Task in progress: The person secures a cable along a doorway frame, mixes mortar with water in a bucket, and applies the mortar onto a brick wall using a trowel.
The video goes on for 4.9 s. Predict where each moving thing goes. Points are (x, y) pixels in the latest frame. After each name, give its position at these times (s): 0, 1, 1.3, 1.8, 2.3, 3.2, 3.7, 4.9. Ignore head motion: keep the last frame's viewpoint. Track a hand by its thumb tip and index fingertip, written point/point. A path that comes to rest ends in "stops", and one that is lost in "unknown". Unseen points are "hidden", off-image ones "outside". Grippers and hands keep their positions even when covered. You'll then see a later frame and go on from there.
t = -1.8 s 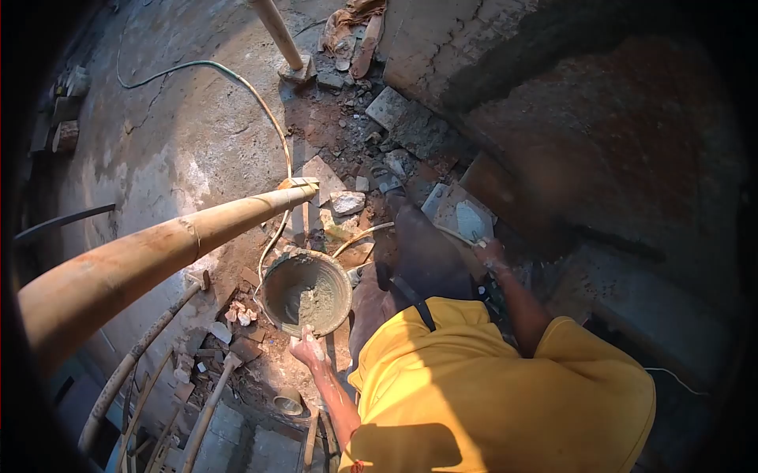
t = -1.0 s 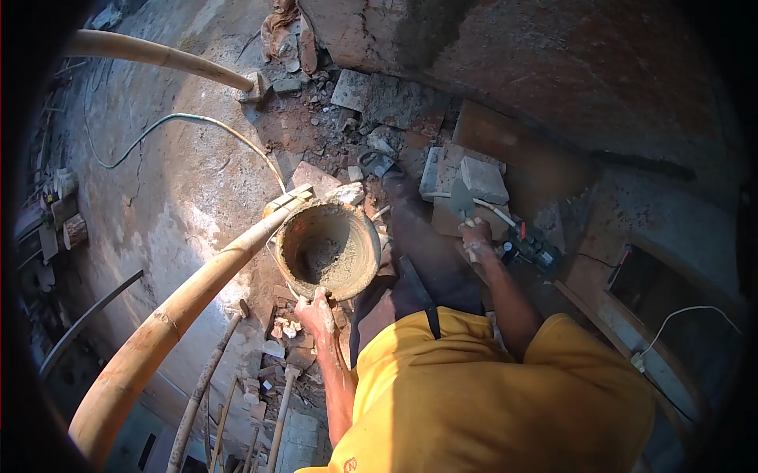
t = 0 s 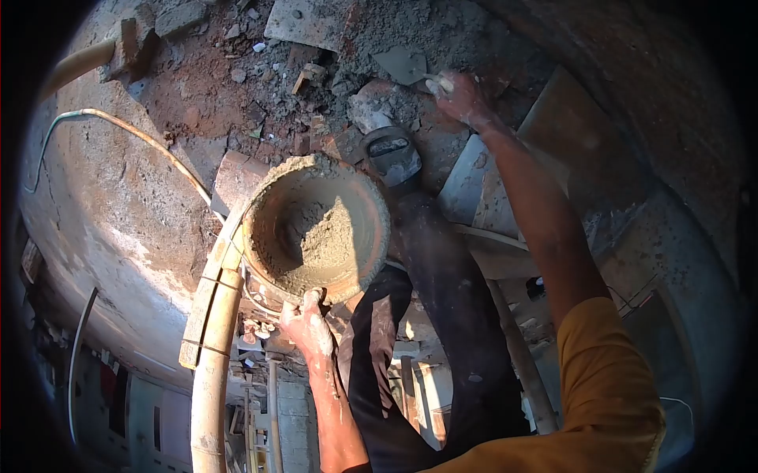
mortar bucket: (316, 231) (323, 110) (339, 114) (287, 145) (297, 204) (278, 238) outside (402, 460)
pointed metal trowel: (409, 67) (477, 50) (475, 36) (507, 69) (434, 49) (348, 128) hidden hidden
left hand: (309, 292)/(310, 287) (306, 161)/(310, 162) (321, 164)/(320, 163) (269, 199)/(276, 205) (284, 261)/(280, 256) (274, 318)/(284, 316) outside (415, 465)/(418, 460)
right hand: (431, 87)/(442, 72) (495, 52)/(502, 48) (486, 62)/(497, 51) (515, 80)/(522, 75) (459, 55)/(467, 46) (440, 174)/(410, 141) unknown

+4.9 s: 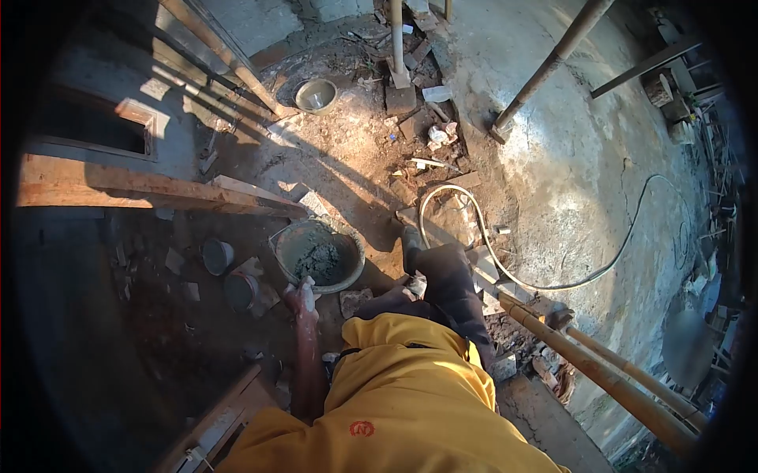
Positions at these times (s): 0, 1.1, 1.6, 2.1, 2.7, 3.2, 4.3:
mortar bucket: (320, 254) (248, 89) (269, 46) (293, 51) (285, 44) stops
pointed metal trowel: hidden (378, 69) (332, 15) (334, 32) (295, 44) (306, 41) (299, 31)
left hand: (310, 277)/(305, 276) (241, 102)/(242, 106) (261, 50)/(262, 52) (288, 53)/(288, 54) (283, 45)/(283, 50) stops
right hand: (477, 383)/(482, 386) (376, 72)/(385, 79) (334, 18)/(339, 20) (339, 29)/(344, 29) (307, 39)/(309, 39) (310, 44)/(313, 46) (303, 33)/(302, 33)

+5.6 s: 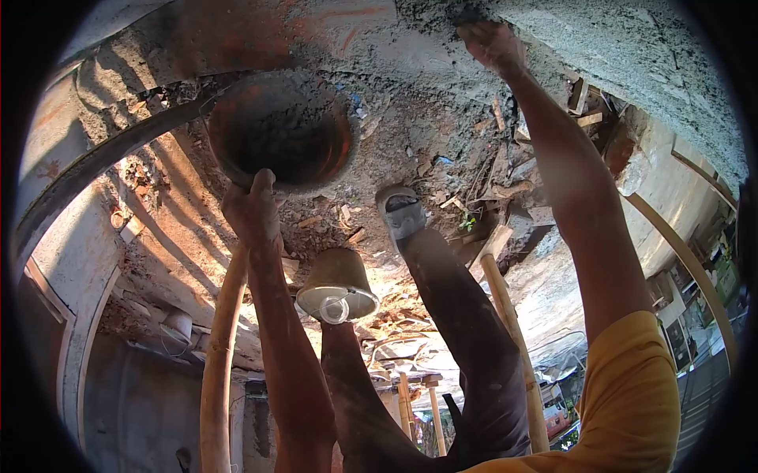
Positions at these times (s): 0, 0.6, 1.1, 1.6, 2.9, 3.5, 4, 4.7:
pointed metal trowel: (464, 19) (513, 95) (491, 64) (478, 58) (490, 46) (428, 88) (435, 16) outside
left hand: (268, 175)/(266, 172) (266, 166)/(263, 163) (251, 166)/(250, 163) (254, 163)/(254, 162) (247, 165)/(250, 165) (246, 171)/(249, 169) (250, 164)/(252, 164) (244, 179)/(246, 175)
right hand: (468, 38)/(470, 35) (491, 114)/(492, 121) (478, 97)/(484, 95) (463, 99)/(472, 85) (441, 79)/(460, 74) (458, 111)/(459, 107) (450, 49)/(459, 49) (430, 19)/(436, 18)

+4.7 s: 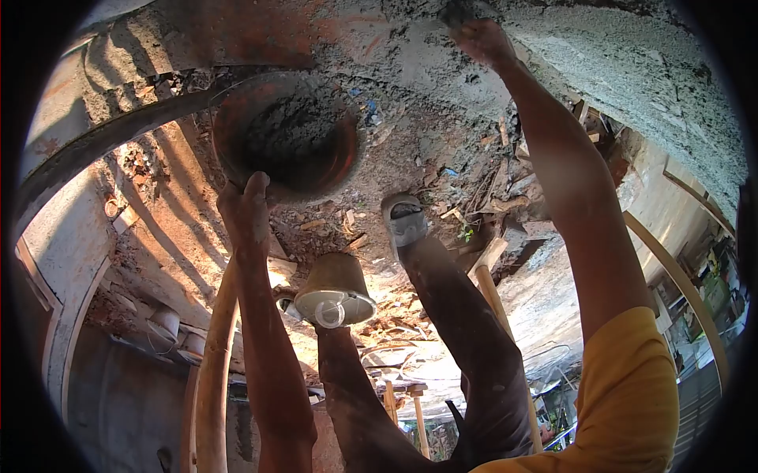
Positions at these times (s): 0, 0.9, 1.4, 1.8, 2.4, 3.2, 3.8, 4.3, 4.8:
mortar bucket: (287, 135) (286, 139) (281, 138) (284, 136) (247, 175) stops
pointed metal trowel: (457, 15) (421, 42) (411, 25) (365, 41) (421, 238) (391, 317) (392, 344) (385, 336) (386, 331)
clear plastic cup: (329, 313) (329, 313) (329, 313) (329, 313) (329, 313) (344, 301) (283, 309) (237, 229) (255, 248)
left hand: (262, 174)/(263, 170) (259, 176)/(261, 174) (258, 178)/(260, 175) (257, 174)/(256, 172) (275, 300)/(287, 299) (335, 319)/(336, 321) (265, 362)/(259, 349) (207, 251)/(199, 254) (227, 314)/(228, 302)
right hand: (451, 35)/(456, 35) (423, 84)/(431, 83) (415, 46)/(415, 43) (384, 65)/(384, 60) (430, 292)/(439, 279) (398, 357)/(406, 353) (398, 380)/(404, 370) (396, 368)/(399, 366) (395, 364)/(399, 359)

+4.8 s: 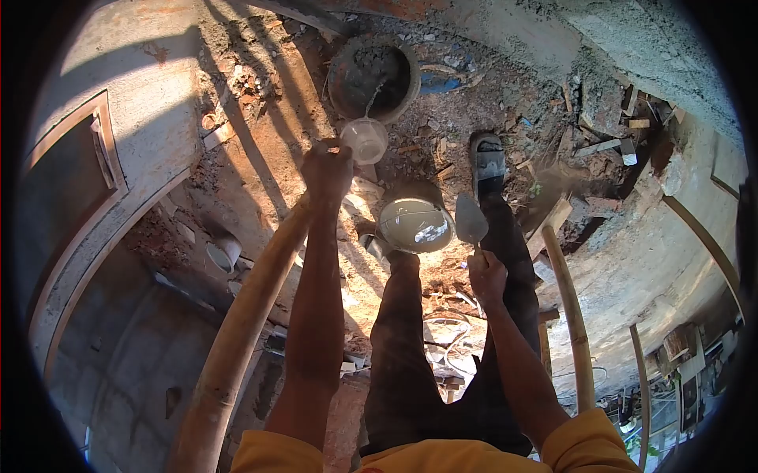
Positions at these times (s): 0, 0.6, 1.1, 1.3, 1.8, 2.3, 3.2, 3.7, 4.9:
mortar bucket: (373, 79) (373, 79) (382, 87) (380, 139) (349, 375) (314, 429) (335, 443) (357, 440) (361, 443)
pointed metal trowel: (470, 222) (470, 221) (487, 176) (439, 123) (348, 406) (283, 431) (321, 441) (345, 433) (351, 435)
clear plastic cup: (364, 141) (418, 235) (418, 235) (418, 235) (418, 235) (418, 235) (418, 235) hidden hidden
left hand: (346, 147)/(346, 145) (376, 160)/(377, 157) (384, 122)/(376, 117) (390, 183)/(377, 170) (375, 398)/(365, 376) (332, 436)/(328, 428) (352, 449)/(350, 448) (373, 446)/(372, 443) (375, 447)/(376, 448)
right hand: (473, 258)/(477, 257) (471, 258)/(476, 253) (493, 225)/(498, 215) (484, 161)/(489, 152) (380, 420)/(387, 419) (300, 439)/(301, 439) outside outside outside

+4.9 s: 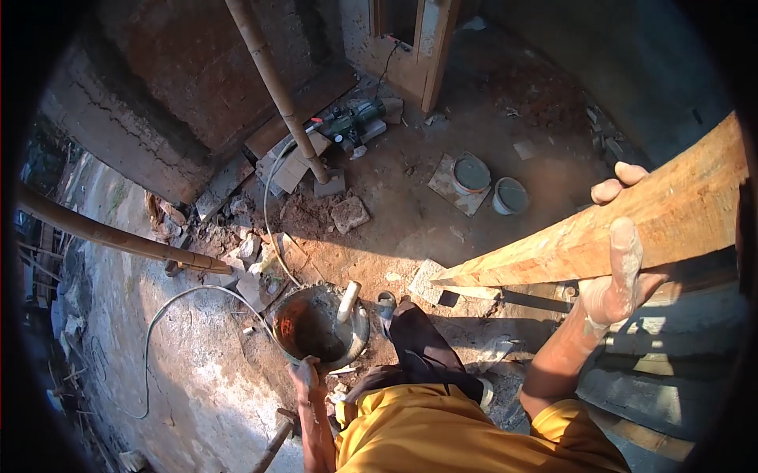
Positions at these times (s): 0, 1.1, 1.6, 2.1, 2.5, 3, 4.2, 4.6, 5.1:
mortar bucket: (320, 329) (347, 81) (346, 46) (344, 24) (355, 13) (344, 11) (326, 9) (330, 11) (323, 22)
pointed metal trowel: (342, 315) (366, 81) (364, 38) (343, 18) (355, 9) hidden hidden (322, 5) (323, 16)
left hand: (314, 358)/(310, 357) (329, 90)/(324, 89) (333, 48)/(332, 53) (336, 27)/(335, 29) (356, 15)/(353, 17) (341, 14)/(339, 16) (327, 11)/(323, 14) (332, 13)/(327, 16) (326, 25)/(323, 28)
right hand: (630, 282)/(675, 181) (434, 305)/(436, 314) (364, 43)/(362, 38) (360, 18)/(360, 19) (369, 8)/(368, 9) (358, 16)/(356, 17) (339, 4)/(340, 5) outside (336, 11)/(337, 12)

